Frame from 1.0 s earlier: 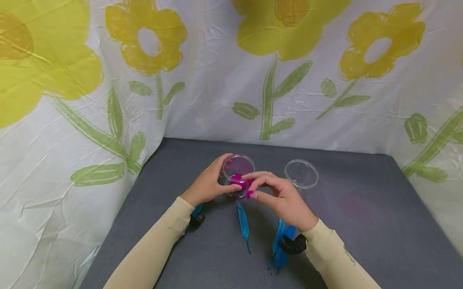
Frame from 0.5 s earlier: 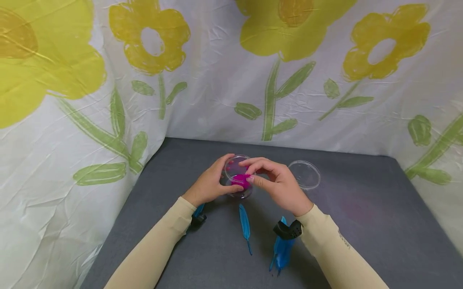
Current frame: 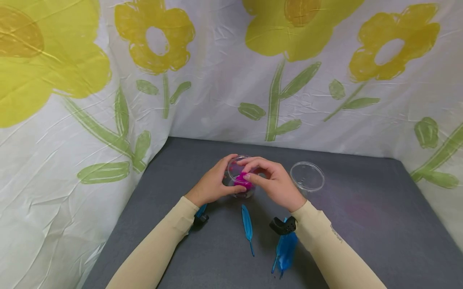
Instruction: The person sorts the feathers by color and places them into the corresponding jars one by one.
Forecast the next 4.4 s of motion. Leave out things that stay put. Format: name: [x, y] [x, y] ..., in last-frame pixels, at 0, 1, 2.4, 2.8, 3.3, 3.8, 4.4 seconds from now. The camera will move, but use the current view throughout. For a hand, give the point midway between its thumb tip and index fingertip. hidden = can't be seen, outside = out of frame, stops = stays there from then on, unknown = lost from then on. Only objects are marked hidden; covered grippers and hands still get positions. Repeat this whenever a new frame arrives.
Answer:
left hand: [237, 170] [236, 171] [192, 198] [188, 203] [189, 221] [188, 231] [189, 231]
right hand: [240, 175] [238, 173] [302, 170] [300, 172] [296, 174] stops

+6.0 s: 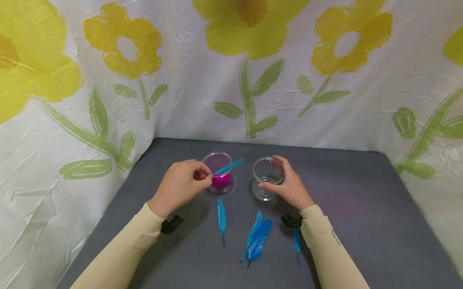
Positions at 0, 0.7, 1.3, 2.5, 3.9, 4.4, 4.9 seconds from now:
narrow light blue feather: [228, 168] [267, 170] [272, 177] hidden hidden hidden hidden
left hand: [205, 179] [249, 172] [259, 176] [219, 211] [220, 237] [219, 236] [223, 237]

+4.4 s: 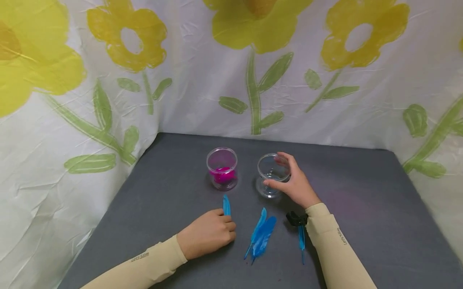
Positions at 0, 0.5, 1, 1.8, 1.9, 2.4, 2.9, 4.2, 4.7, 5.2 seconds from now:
narrow light blue feather: [227, 211] [228, 210] [226, 204] [242, 193] [243, 190] [254, 168] [266, 157] [263, 180] stops
left hand: [223, 233] [228, 234] [234, 227] [245, 198] [246, 194] [251, 161] [259, 146] [265, 159] [261, 169] [259, 199]

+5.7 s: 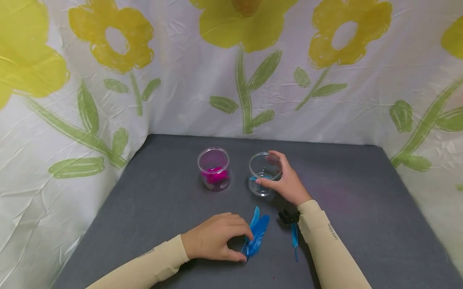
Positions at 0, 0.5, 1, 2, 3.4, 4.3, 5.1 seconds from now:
broad blue feather: [258, 236] [258, 236] [258, 236] [260, 233] [262, 219] [257, 174] [261, 164]
left hand: [245, 249] [244, 261] [245, 262] [247, 258] [257, 228] [243, 158] [254, 151]

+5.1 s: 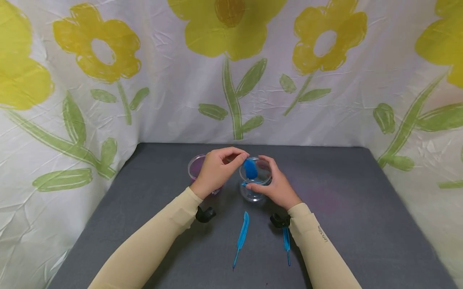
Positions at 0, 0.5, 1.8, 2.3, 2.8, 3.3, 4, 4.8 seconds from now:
broad blue feather: [250, 169] [252, 171] [253, 183] stops
left hand: [243, 156] [246, 159] [247, 172] [236, 189] [230, 224] [234, 250] [234, 256] [236, 255]

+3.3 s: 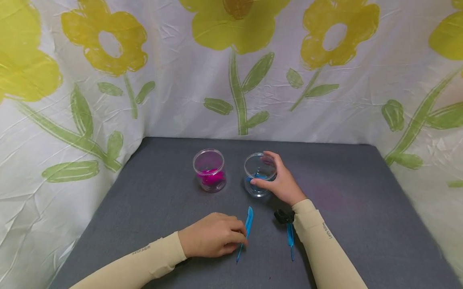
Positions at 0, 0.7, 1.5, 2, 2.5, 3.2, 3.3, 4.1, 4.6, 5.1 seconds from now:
narrow light blue feather: [247, 227] [247, 227] [248, 224] [246, 221] [239, 218] [242, 212] [240, 202] [246, 162] [255, 159] [259, 160]
left hand: [238, 245] [238, 250] [240, 249] [243, 252] [244, 251] [242, 217] [241, 208] [236, 154] [244, 151] [248, 152]

